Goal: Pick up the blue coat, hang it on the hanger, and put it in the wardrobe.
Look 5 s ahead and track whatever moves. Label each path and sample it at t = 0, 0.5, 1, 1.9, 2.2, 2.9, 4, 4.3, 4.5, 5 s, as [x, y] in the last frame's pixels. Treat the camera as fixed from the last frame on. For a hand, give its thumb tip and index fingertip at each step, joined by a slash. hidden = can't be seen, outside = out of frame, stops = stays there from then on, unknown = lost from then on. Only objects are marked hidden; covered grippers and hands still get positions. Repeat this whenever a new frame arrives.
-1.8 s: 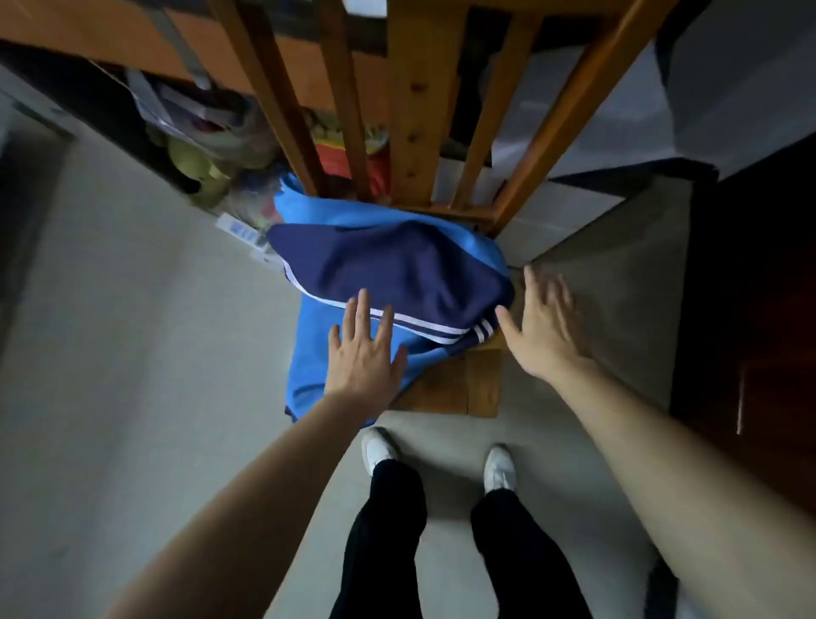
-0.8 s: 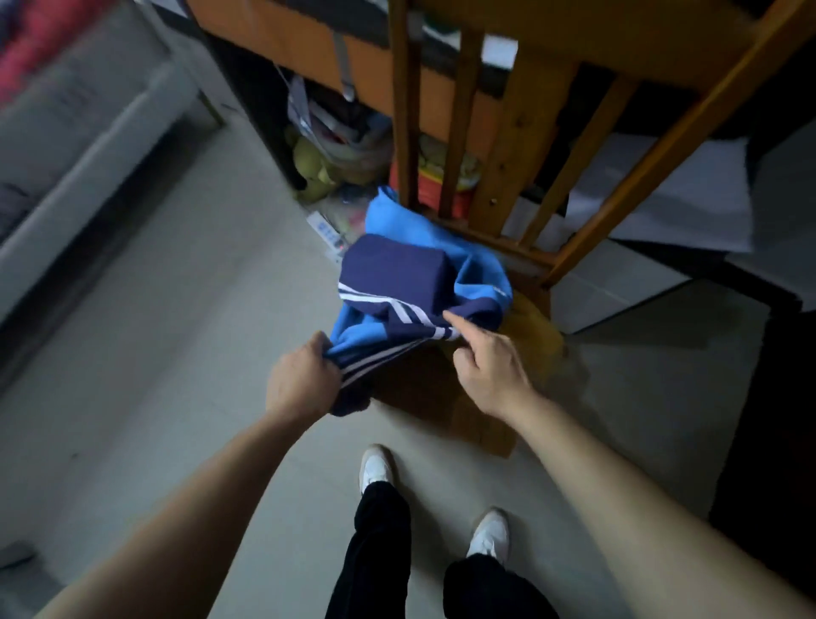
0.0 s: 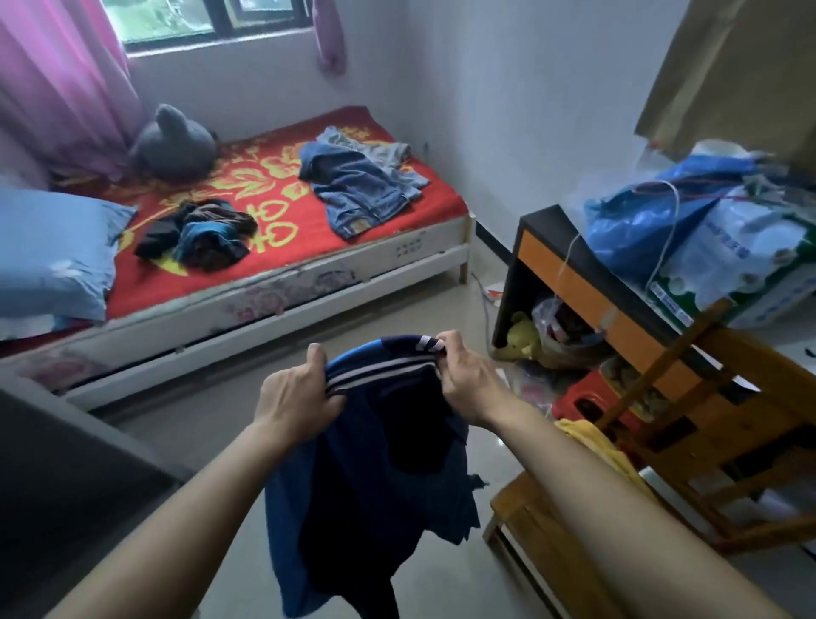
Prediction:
blue coat with navy sleeves: [370, 466] [234, 363] [119, 287] outside outside outside outside outside outside outside
left hand: [339, 386]/[318, 366] [114, 343]/[114, 324] outside outside outside unknown
right hand: [438, 359]/[438, 352] [227, 273]/[206, 246] [86, 163]/[71, 153] outside outside outside unknown

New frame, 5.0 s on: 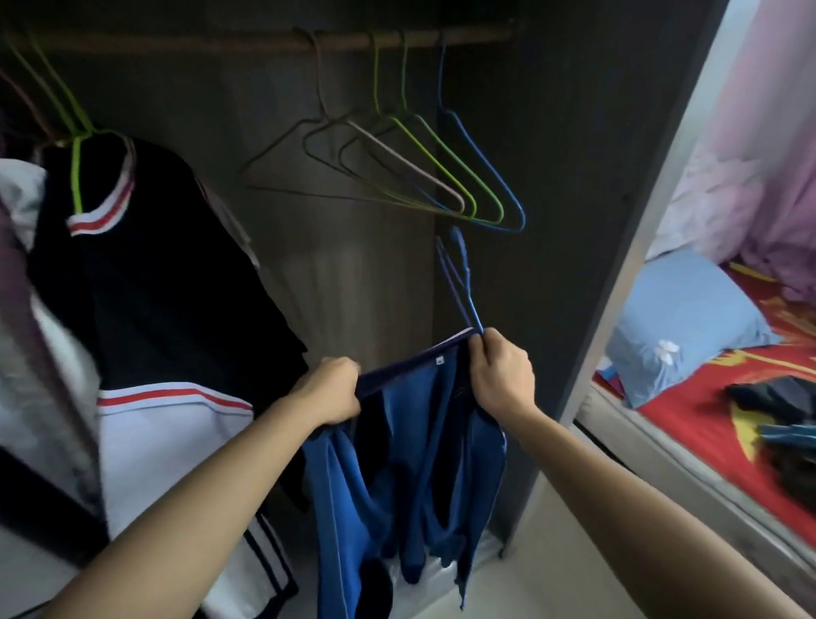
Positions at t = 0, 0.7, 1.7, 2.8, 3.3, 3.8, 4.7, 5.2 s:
blue coat with navy sleeves: [402, 466] [480, 458] [360, 465] [470, 506] [471, 444] [451, 428] [439, 431] [467, 436]
blue hanger: [462, 291] [561, 340] [484, 452] [523, 459] [548, 389] [534, 290] [530, 273] [459, 336]
left hand: [360, 408]/[353, 399] [429, 374]/[408, 381] [356, 331]/[353, 329] [454, 366]/[463, 351] [496, 333]/[481, 324] [474, 279]/[462, 278] [464, 282]/[463, 260] [415, 308]/[414, 302]
right hand: [478, 332]/[485, 359] [569, 382]/[571, 404] [534, 472]/[548, 496] [511, 373]/[504, 385] [552, 316]/[539, 320] [542, 390]/[563, 387] [523, 431]/[525, 439] [595, 305]/[590, 309]

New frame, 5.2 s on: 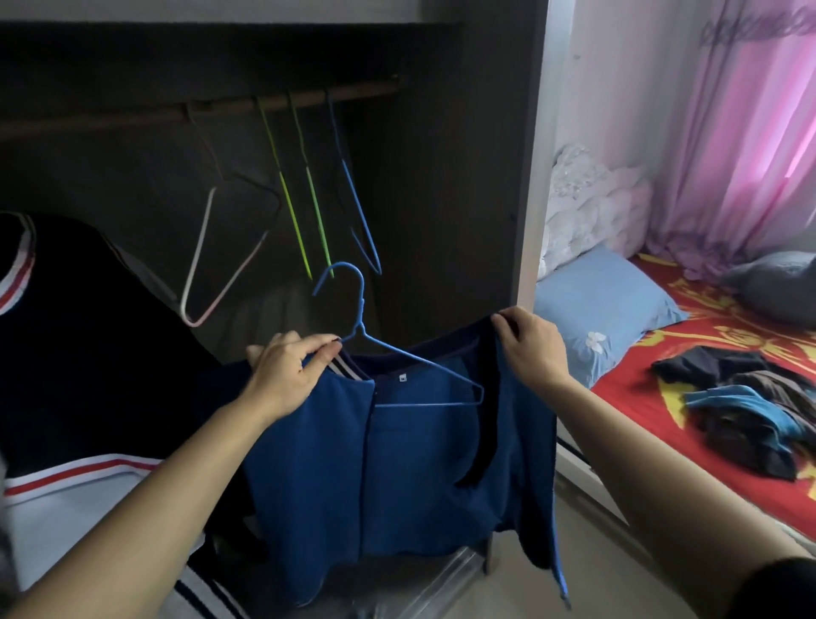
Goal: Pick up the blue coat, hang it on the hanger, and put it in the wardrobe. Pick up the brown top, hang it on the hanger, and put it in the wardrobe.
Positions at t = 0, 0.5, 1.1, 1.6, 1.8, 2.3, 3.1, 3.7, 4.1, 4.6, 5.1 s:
blue coat with navy sleeves: [402, 453] [412, 455] [407, 459] [408, 420] [428, 419] [546, 426] [449, 296] [398, 283] [410, 299] [408, 310] [408, 310]
blue hanger: [383, 360] [388, 333] [388, 317] [384, 265] [401, 242] [503, 201] [413, 125] [376, 143] [370, 141] hidden hidden
left hand: [333, 340]/[337, 335] [360, 340]/[358, 336] [364, 331]/[363, 327] [328, 295]/[334, 301] [360, 281]/[362, 277] [460, 238]/[459, 235] [347, 142]/[341, 100] [332, 157]/[310, 144] [316, 173]/[307, 167] [348, 328]/[344, 295] [642, 404]/[622, 347]
right hand: [497, 313]/[497, 317] [448, 317]/[450, 324] [422, 347]/[420, 313] [446, 270]/[463, 277] [467, 248]/[483, 251] [573, 205]/[584, 201] [451, 128]/[459, 139] [400, 165]/[406, 165] [404, 188]/[415, 180] [448, 324]/[464, 305] [779, 474]/outside

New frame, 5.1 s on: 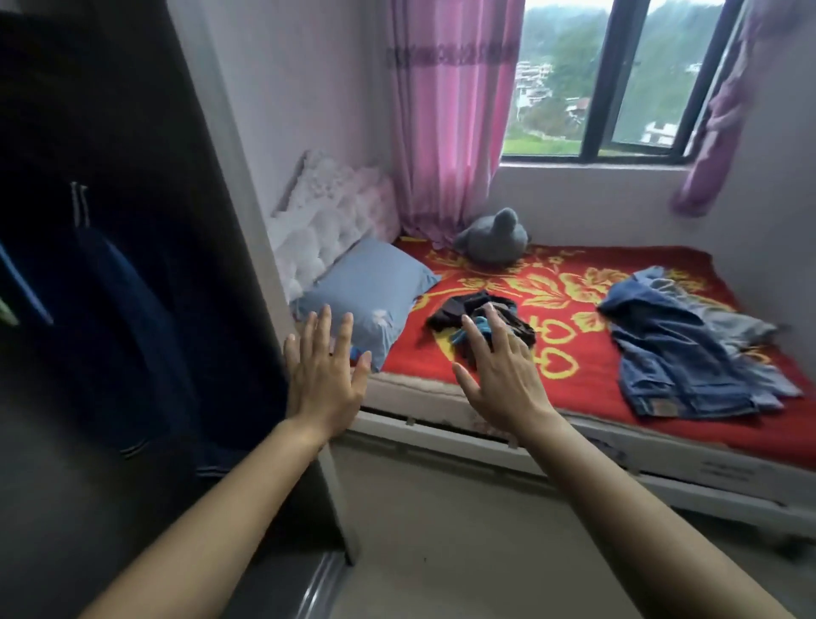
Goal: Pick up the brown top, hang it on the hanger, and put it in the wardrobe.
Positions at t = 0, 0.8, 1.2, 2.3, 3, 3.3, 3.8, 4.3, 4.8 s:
brown top: [507, 319] [507, 319] [507, 319] [507, 319] [500, 308] [528, 267] [554, 204] [546, 216] [550, 269]
left hand: [365, 353]/[345, 313] [533, 296]/[517, 277] [538, 263]/[526, 248] [494, 296]/[487, 284] [489, 341]/[483, 340] [513, 299]/[497, 286] [522, 168]/[526, 162] [521, 183]/[519, 195] [524, 193]/[515, 219]
right hand: [455, 366]/[470, 319] [595, 327]/[613, 295] [599, 287]/[618, 262] [536, 302]/[548, 293] [525, 310]/[529, 319] [540, 248]/[537, 252] [571, 178]/[573, 172] [571, 163]/[570, 173] [545, 170]/[555, 183]

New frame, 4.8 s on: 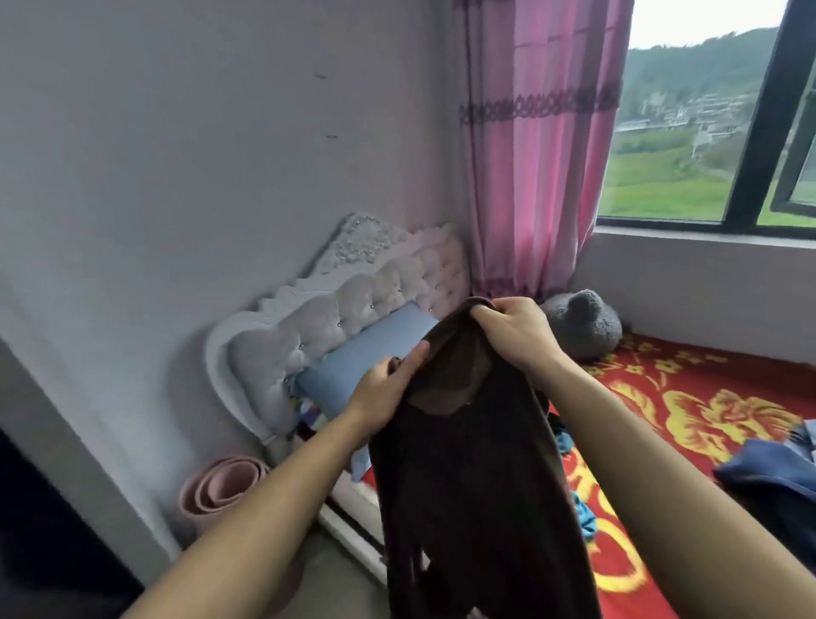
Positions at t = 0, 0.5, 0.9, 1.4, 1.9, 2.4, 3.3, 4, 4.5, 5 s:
brown top: [478, 479] outside outside outside outside outside outside outside outside outside
left hand: [425, 347]/[424, 379] outside outside outside outside outside outside outside outside outside
right hand: [475, 308]/[490, 334] [82, 430]/[106, 428] outside outside outside outside outside outside outside outside

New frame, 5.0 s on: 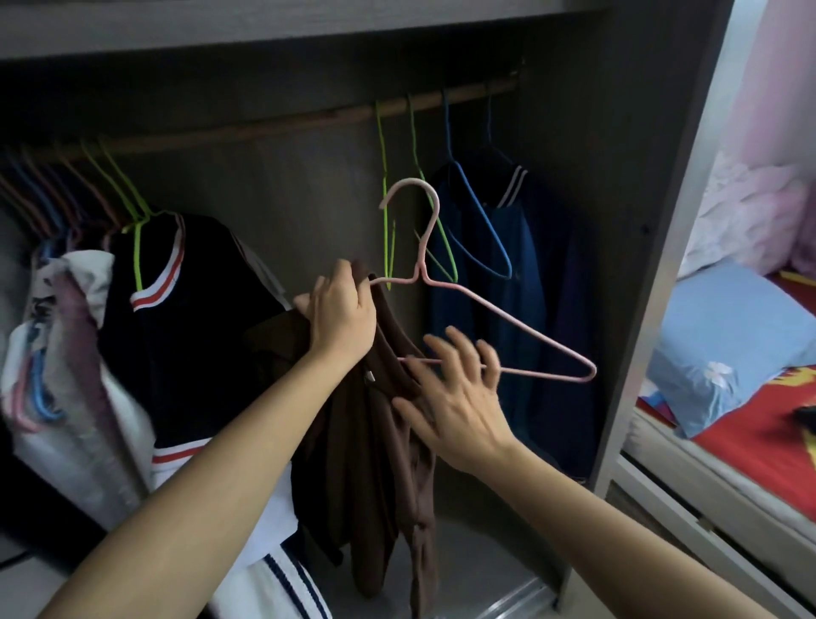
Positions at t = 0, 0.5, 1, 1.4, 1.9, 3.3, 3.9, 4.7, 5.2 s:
brown top: [363, 440] [363, 434] [398, 437] [396, 440] [401, 447] [410, 449] [427, 439] [464, 451] [453, 425]
pink hanger: [446, 319] [379, 315] [383, 320] [397, 317] [392, 327] [372, 330] [435, 375] [453, 346] [460, 331]
left hand: [357, 277]/[358, 280] [287, 281]/[289, 284] [322, 284]/[334, 293] [336, 278]/[344, 294] [349, 297]/[344, 313] [378, 315]/[357, 338] [436, 385]/[420, 383] [445, 340]/[450, 339] [385, 293]/[389, 297]
right hand: [405, 395]/[409, 366] [452, 395]/[463, 384] [530, 350]/[509, 374] [511, 374]/[513, 365] [526, 388]/[516, 372] [551, 381]/[553, 387] [549, 340]/[539, 337] [496, 347]/[494, 346] [498, 334]/[498, 337]

